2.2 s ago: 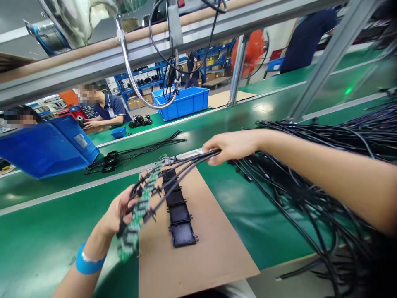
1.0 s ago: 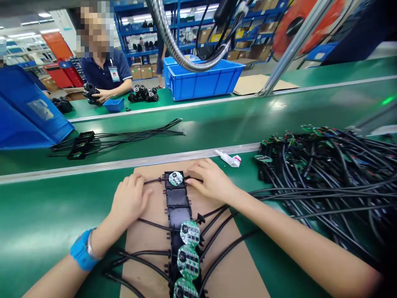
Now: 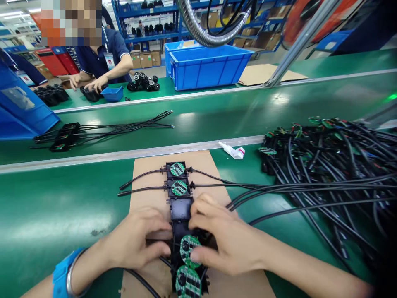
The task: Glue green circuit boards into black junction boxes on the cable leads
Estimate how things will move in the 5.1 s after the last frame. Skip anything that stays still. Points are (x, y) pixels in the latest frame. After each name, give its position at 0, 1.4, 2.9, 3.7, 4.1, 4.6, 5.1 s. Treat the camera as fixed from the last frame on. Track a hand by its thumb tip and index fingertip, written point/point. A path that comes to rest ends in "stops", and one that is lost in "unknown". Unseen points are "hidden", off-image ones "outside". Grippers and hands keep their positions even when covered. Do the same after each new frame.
round green circuit board with black cable leads: (190, 249) (187, 207) stops
round green circuit board with black cable leads: (188, 282) (186, 289) (184, 235) stops
round green circuit board with black cable leads: hidden outside outside (195, 272) (185, 281) (187, 271) (187, 271)
small white glue tube: (233, 151) (233, 151) (233, 151) (233, 151) (233, 151) (208, 154) (179, 163)
left hand: (168, 238)/(172, 227) (173, 282)/(175, 276) outside/(161, 293) (158, 281)/(157, 287) (153, 273)/(154, 268) (186, 181)/(186, 178) (185, 169)/(181, 172)
right hand: (194, 243)/(195, 230) outside/(191, 288) (230, 274)/(230, 281) (234, 251)/(236, 259) (234, 201)/(237, 206) (206, 153)/(210, 152) (189, 179)/(186, 177)

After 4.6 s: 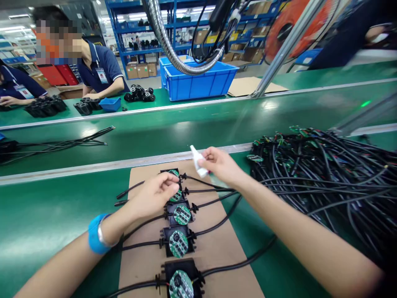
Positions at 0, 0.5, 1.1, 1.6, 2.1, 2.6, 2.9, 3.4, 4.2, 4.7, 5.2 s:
small white glue tube: (200, 162) (172, 172) (176, 176) (180, 179) (175, 161) (168, 163) (168, 163) (172, 165) (174, 162) (172, 178) (174, 182)
left hand: (178, 189)/(179, 186) (178, 178)/(175, 181) (178, 185)/(180, 186) (184, 184)/(188, 192) (173, 206)/(175, 190) (175, 206)/(175, 189) (176, 207)/(175, 189) (175, 207)/(175, 190) (176, 207)/(175, 189) (174, 225)/(177, 209) (173, 225)/(178, 208)
right hand: (198, 162)/(201, 161) (181, 188)/(178, 186) (184, 188)/(184, 188) (182, 183)/(178, 182) (171, 164)/(177, 168) (165, 166)/(171, 168) (165, 167)/(170, 169) (170, 170)/(176, 172) (171, 166)/(177, 169) (171, 182)/(181, 183) (174, 186)/(183, 188)

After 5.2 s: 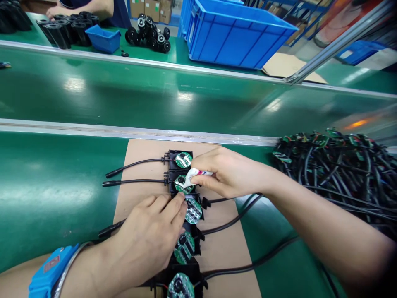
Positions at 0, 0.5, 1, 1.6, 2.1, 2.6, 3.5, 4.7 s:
small white glue tube: (195, 174) (201, 172) (207, 173) (200, 208) (212, 209) (212, 201) (196, 270) outside
left hand: (182, 225)/(188, 203) (181, 225)/(187, 204) (180, 237)/(190, 215) (186, 272)/(194, 236) (181, 272)/(193, 238) (180, 273)/(193, 243) outside/(183, 285) outside
right hand: (193, 179)/(207, 184) (198, 176)/(212, 179) (205, 180)/(218, 183) (200, 213)/(214, 218) (213, 214)/(225, 219) (212, 206)/(227, 211) (208, 283)/(217, 288) outside

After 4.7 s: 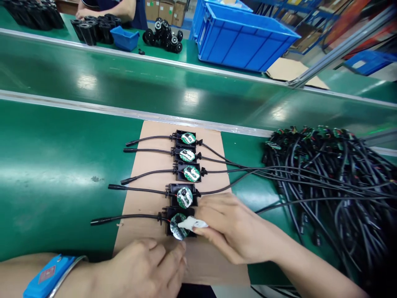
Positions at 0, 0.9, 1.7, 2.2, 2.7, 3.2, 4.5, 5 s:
small white glue tube: (193, 223) (199, 233) (201, 227) (208, 194) (221, 160) (248, 134) stops
left hand: (173, 270)/(184, 260) (165, 274)/(181, 254) (165, 272)/(180, 258) (219, 244)/(219, 208) (273, 176)/(247, 155) (158, 206)/(163, 201) (167, 224)/(170, 213) (166, 219)/(171, 221)
right hand: (200, 225)/(206, 232) (203, 238)/(212, 247) (206, 230)/(215, 238) (231, 218)/(208, 209) (242, 175)/(247, 155) (253, 138)/(255, 142) (194, 246)/(186, 228) (191, 243)/(185, 226)

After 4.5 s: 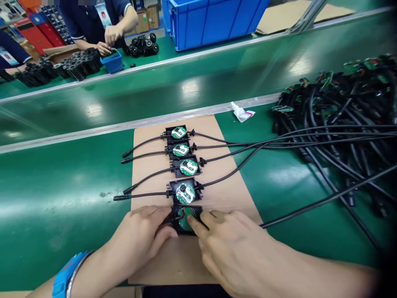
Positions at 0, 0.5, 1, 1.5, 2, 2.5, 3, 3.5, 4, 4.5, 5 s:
left hand: (172, 226)/(173, 214) (167, 220)/(172, 222) (173, 217)/(168, 222) (173, 239)/(181, 214) (183, 234)/(193, 234) (178, 232)/(199, 224) (178, 240)/(200, 220) (160, 198)/(166, 193) (167, 193)/(173, 193) (164, 191)/(171, 191) (163, 190)/(170, 189)

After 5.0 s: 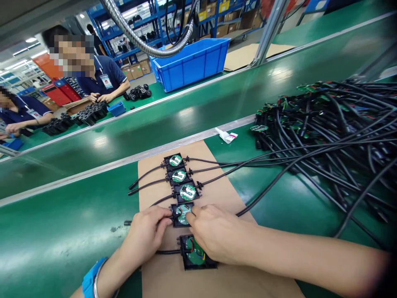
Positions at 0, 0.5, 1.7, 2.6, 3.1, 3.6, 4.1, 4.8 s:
left hand: (167, 219)/(173, 217) (166, 220)/(172, 217) (177, 229)/(187, 225) (177, 232)/(194, 217) (170, 213)/(181, 198) (167, 199)/(171, 198) (170, 196)/(174, 196) (166, 197)/(171, 202)
right hand: (201, 232)/(196, 230) (200, 231)/(196, 232) (200, 214)/(204, 222) (206, 221)/(207, 223) (207, 192)/(204, 194) (211, 199)/(209, 202) (196, 197)/(196, 199) (199, 204)/(198, 203)

